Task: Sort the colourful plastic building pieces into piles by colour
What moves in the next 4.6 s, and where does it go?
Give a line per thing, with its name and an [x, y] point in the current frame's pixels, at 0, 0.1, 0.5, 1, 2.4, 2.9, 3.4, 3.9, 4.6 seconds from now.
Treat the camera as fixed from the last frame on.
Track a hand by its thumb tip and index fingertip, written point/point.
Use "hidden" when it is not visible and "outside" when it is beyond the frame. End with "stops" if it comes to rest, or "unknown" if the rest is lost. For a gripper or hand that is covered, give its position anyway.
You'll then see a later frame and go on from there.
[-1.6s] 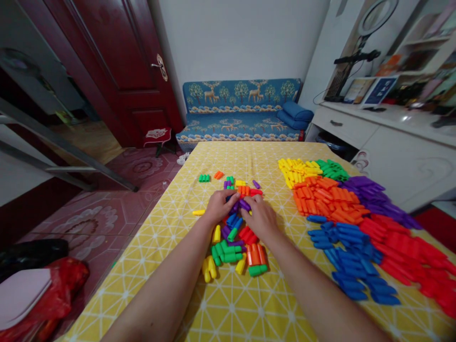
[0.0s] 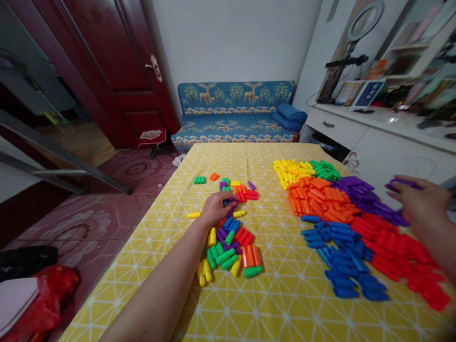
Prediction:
bunch of purple building pieces: hidden hidden hidden hidden hidden [230, 206] [236, 203] [256, 197] [255, 207]
left hand: [234, 203]/[238, 201] [234, 203]/[238, 201] [234, 203]/[238, 201] [236, 201]/[237, 201] [220, 220]/[224, 205] [218, 198]/[220, 190] [231, 204]/[234, 202] [232, 206]/[231, 201] [234, 193]/[237, 189]

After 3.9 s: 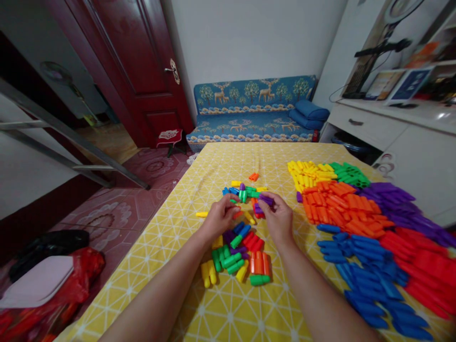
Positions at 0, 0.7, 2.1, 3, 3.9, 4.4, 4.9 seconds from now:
bunch of purple building pieces: [266, 200] [265, 211] [265, 208] [264, 206] [260, 203] [265, 203] [257, 200]
left hand: [241, 209]/[240, 203] [243, 195]/[247, 191] [242, 208]/[241, 204] [245, 197]/[248, 191] [251, 222]/[269, 207] [256, 221]/[265, 217] [246, 207]/[256, 196]
right hand: [258, 202]/[258, 195] [275, 199]/[284, 189] [259, 208]/[260, 203] [264, 198]/[264, 198] [251, 209]/[258, 190] [263, 211]/[256, 200] [259, 204]/[252, 190]

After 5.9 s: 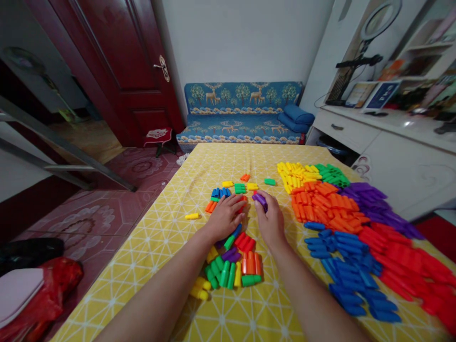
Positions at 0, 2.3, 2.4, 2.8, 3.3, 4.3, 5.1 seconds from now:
bunch of purple building pieces: [261, 200] hidden hidden [423, 243] stops
green building piece: [240, 189] [240, 189] [240, 189] [240, 189] [231, 193] [228, 195] [227, 197]
left hand: [244, 215]/[248, 203] [243, 214]/[248, 203] [243, 214]/[248, 203] [229, 202]/[225, 190] [228, 205]/[221, 191] [227, 206]/[225, 190] [223, 205]/[227, 191]

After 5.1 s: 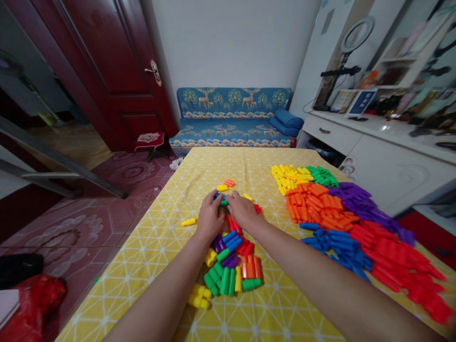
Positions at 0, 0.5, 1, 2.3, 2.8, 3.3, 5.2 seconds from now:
green building piece: [224, 201] [334, 165] [296, 163] stops
blue building piece: hidden hidden hidden hidden hidden [241, 195] [348, 183]
left hand: [220, 209]/[223, 195] [223, 208]/[225, 197] [223, 207]/[225, 197] [202, 199]/[202, 193] [239, 265]/[235, 229] [227, 208]/[231, 202] [226, 206]/[232, 204]
right hand: [228, 203]/[226, 201] [324, 154]/[327, 165] [318, 155]/[322, 155] [242, 209]/[250, 197] [249, 205]/[252, 197] [244, 202]/[245, 193] [348, 178]/[352, 181]

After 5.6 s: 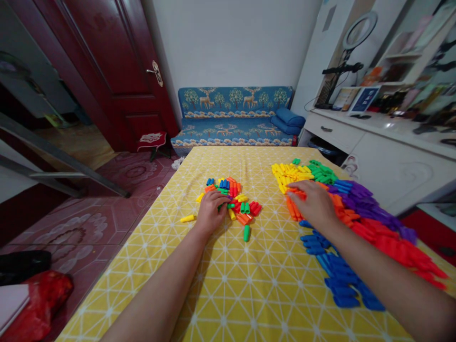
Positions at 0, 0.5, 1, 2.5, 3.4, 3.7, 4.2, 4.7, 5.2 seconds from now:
blue building piece: [224, 184] [224, 184] [224, 184] [224, 184] [222, 199] [227, 200] [232, 198] [245, 206] [333, 219]
left hand: [226, 204]/[233, 202] [228, 204]/[227, 194] [228, 204]/[227, 195] [221, 196]/[221, 191] [223, 205]/[226, 192] [224, 210]/[235, 207] [211, 201]/[219, 196] stops
right hand: [290, 193]/[289, 187] [234, 210]/[238, 197] unknown

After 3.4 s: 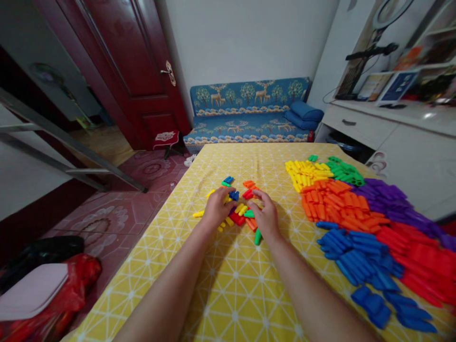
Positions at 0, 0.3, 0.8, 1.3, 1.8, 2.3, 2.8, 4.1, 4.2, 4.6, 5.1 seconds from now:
blue building piece: [234, 196] [239, 197] [244, 196] [257, 203] [356, 221] hidden hidden hidden hidden hidden hidden
red building piece: [249, 194] [249, 194] [249, 194] [249, 194] [249, 194] [249, 194] [248, 194] [238, 198] [240, 197] [260, 195] hidden
left hand: [234, 202]/[238, 189] [236, 207]/[247, 205] [223, 197]/[230, 192] [224, 198]/[228, 194] [224, 197]/[228, 193] [223, 197]/[228, 194] [225, 195]/[230, 193] [233, 197]/[235, 185] [234, 198]/[236, 186] stops
right hand: [252, 201]/[252, 191] [245, 209]/[240, 194] [246, 202]/[243, 196] [257, 201]/[259, 201] [348, 221]/[347, 216] [283, 221]/[280, 209] [250, 197]/[246, 188] [236, 203]/[234, 195] [237, 201]/[237, 194] [260, 198]/[262, 190] unknown

